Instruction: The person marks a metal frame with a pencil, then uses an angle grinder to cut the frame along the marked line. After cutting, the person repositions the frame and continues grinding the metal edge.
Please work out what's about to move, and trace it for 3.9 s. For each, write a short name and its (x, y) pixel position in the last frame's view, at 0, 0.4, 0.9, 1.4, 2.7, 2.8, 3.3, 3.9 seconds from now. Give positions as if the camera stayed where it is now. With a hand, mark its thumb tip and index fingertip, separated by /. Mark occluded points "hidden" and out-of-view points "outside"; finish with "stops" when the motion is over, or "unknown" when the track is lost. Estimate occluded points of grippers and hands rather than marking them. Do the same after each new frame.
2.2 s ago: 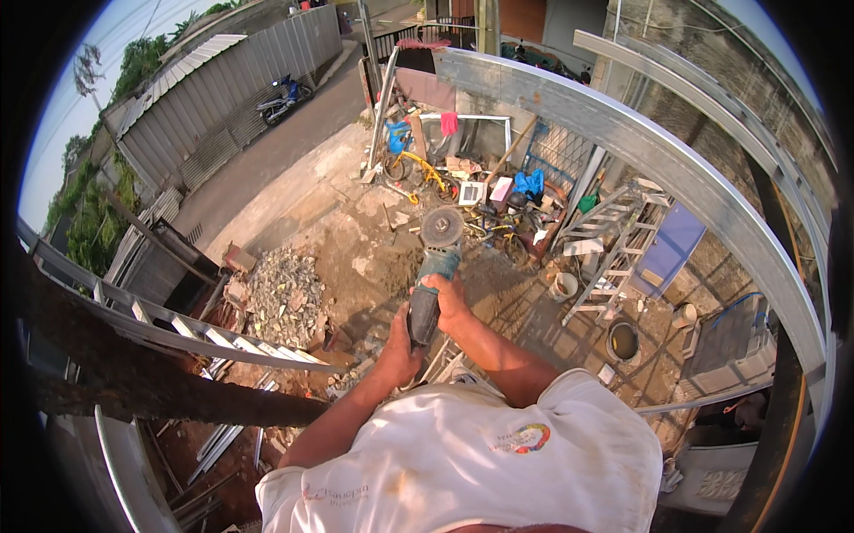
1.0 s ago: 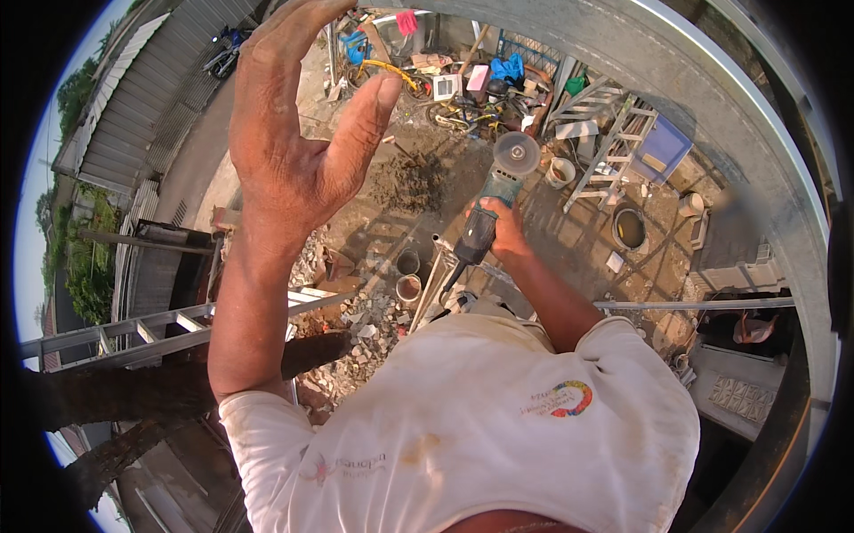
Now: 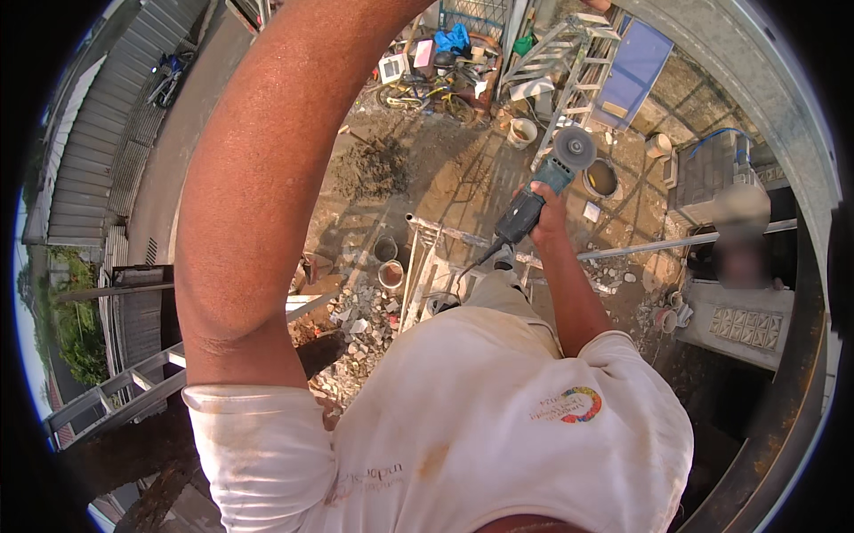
teal and black angle grinder: (546, 183) (536, 139) (511, 43) outside outside outside outside outside
left hand: outside (587, 21)/outside (583, 16)/outside (578, 17)/outside (651, 75)/outside (646, 73)/outside (649, 69)/outside (645, 63)/outside
right hand: (538, 185)/(537, 181) (523, 144)/(526, 132) (514, 49)/(522, 36) outside outside outside outside outside

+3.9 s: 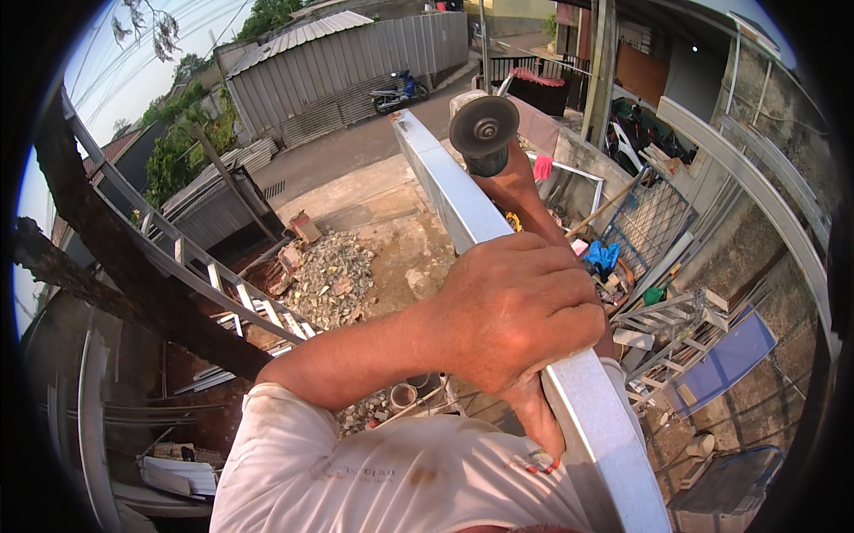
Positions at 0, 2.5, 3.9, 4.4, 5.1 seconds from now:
teal and black angle grinder: (486, 152) hidden hidden hidden (488, 133)

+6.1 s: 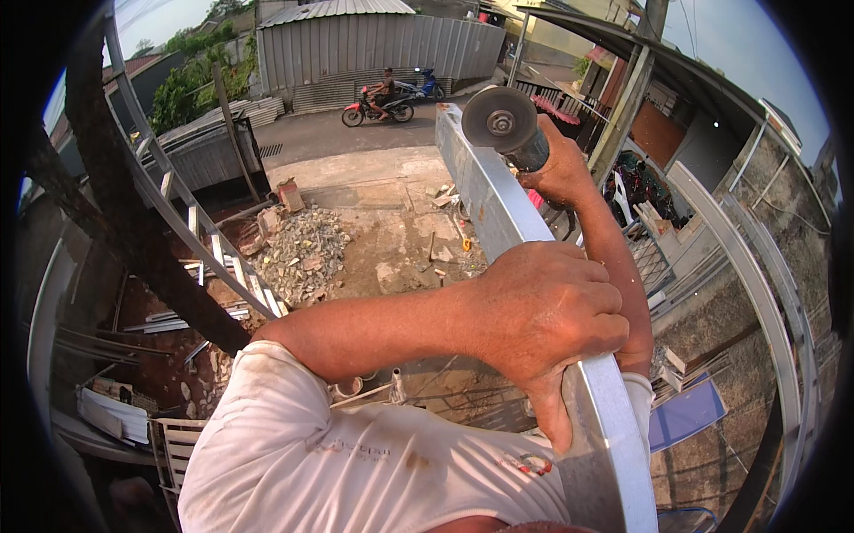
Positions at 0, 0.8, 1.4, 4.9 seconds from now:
teal and black angle grinder: (520, 143) (525, 143) (528, 145) (445, 247)
left hand: (539, 433)/(584, 339) (540, 433)/(582, 338) (541, 431)/(580, 336) (604, 428)/(677, 342)
right hand: (520, 178)/(526, 127) (526, 176)/(528, 124) (527, 177)/(530, 126) (441, 244)/(459, 224)

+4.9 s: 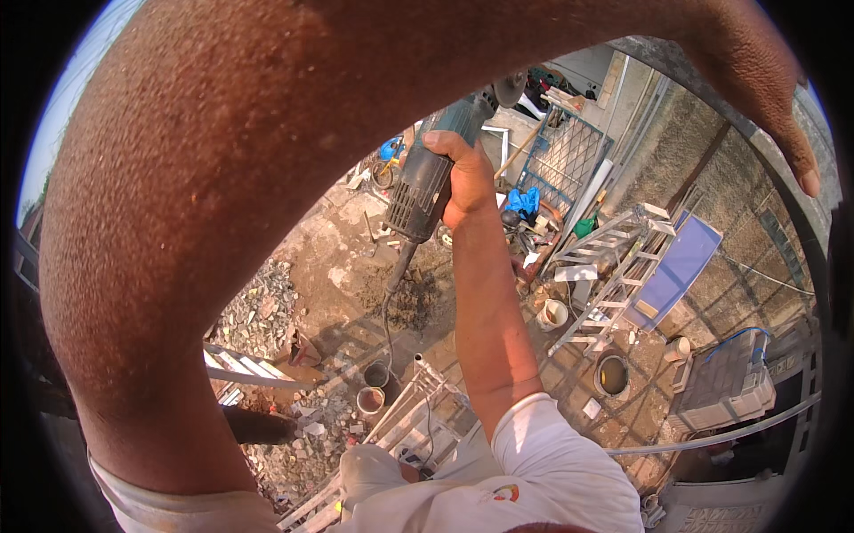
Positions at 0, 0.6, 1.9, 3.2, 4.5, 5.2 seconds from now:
teal and black angle grinder: (444, 147) (423, 213) (351, 118) (382, 17) stops
left hand: (791, 204)/(779, 97) (414, 329)/(377, 286) (364, 253)/(340, 216) (356, 146)/(336, 119) (344, 144)/(329, 110) (345, 143)/(331, 111)
right hand: (444, 136)/(445, 116) (408, 223)/(406, 220) (305, 150)/(332, 112) (331, 30)/(362, 17) stops

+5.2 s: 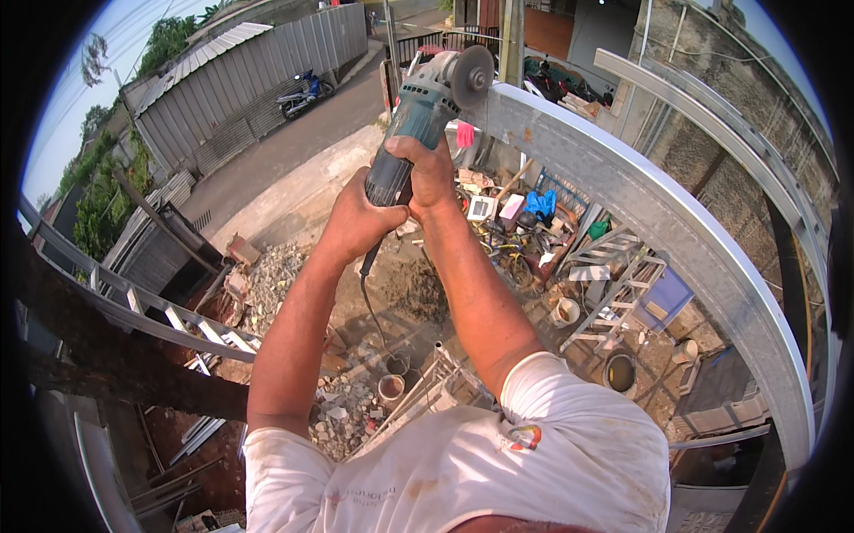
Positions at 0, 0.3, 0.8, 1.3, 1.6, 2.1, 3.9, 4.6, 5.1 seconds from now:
teal and black angle grinder: (418, 125) (418, 127) (418, 131) (418, 134) (418, 136) (418, 137) (421, 151) (421, 154) (420, 158)
left hand: (402, 212)/(387, 183) (403, 215)/(387, 185) (402, 217)/(387, 189) (401, 221)/(386, 194) (403, 223)/(388, 193) (404, 225)/(387, 192) (409, 235)/(391, 205) stops
right hand: (391, 144)/(404, 119) (391, 148)/(403, 121) (392, 151)/(404, 125) (391, 156)/(403, 130) (393, 158)/(404, 131) (394, 160)/(404, 133) (398, 174)/(408, 145) (399, 178)/(409, 149) (399, 180)/(408, 153)

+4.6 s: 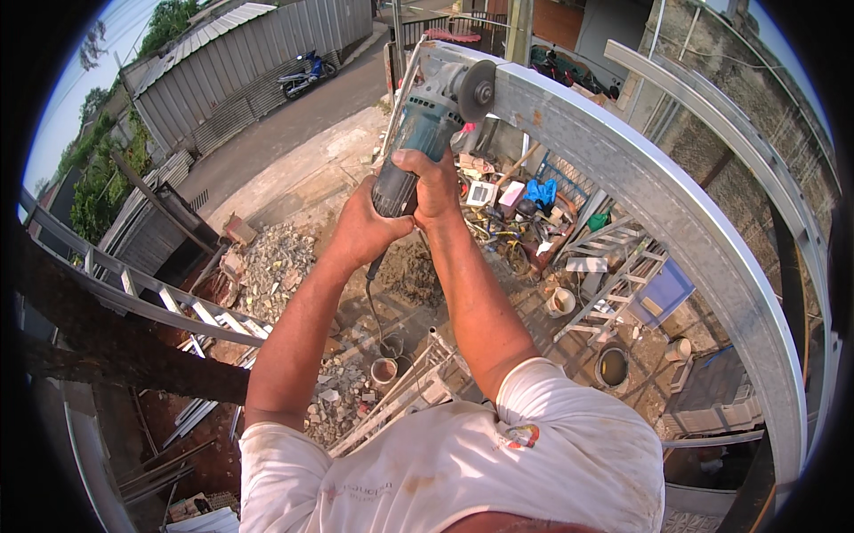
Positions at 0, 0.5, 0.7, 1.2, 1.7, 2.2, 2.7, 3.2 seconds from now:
teal and black angle grinder: (423, 135) (422, 139) (423, 138) (423, 141) (424, 144) (423, 147) (427, 173) (441, 220)
left hand: (407, 222)/(390, 189) (406, 225)/(390, 192) (407, 226)/(391, 193) (408, 228)/(391, 196) (408, 231)/(391, 199) (408, 232)/(391, 202) (410, 253)/(394, 223) (460, 310)/(434, 229)
right hand: (398, 157)/(410, 128) (398, 161)/(409, 133) (399, 161)/(410, 134) (400, 164)/(410, 138) (400, 168)/(411, 139) (401, 171)/(411, 141) (401, 197)/(410, 168) (418, 232)/(426, 206)

